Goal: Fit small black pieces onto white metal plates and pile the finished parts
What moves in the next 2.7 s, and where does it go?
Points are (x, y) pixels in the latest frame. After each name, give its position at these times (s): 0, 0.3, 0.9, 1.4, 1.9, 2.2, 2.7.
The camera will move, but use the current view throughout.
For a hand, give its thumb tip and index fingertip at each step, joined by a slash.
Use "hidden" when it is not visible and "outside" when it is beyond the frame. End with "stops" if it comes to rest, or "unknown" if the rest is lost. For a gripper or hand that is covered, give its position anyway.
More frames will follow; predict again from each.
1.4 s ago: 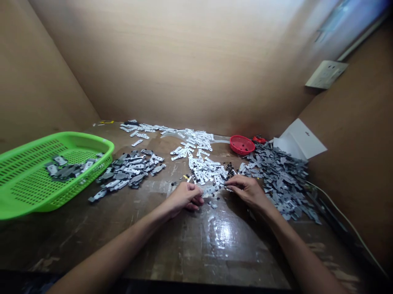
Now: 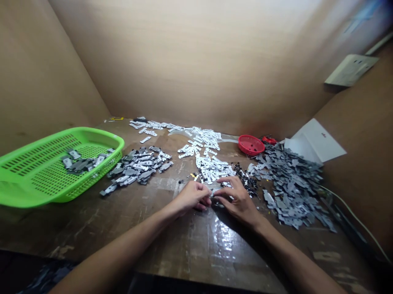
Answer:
white metal plate: hidden hidden hidden (238, 177) (220, 189) stops
right hand: (220, 197)/(216, 195) (235, 178)/(230, 176) (233, 170)/(228, 164) (242, 177)/(238, 175) (229, 186)/(227, 186) stops

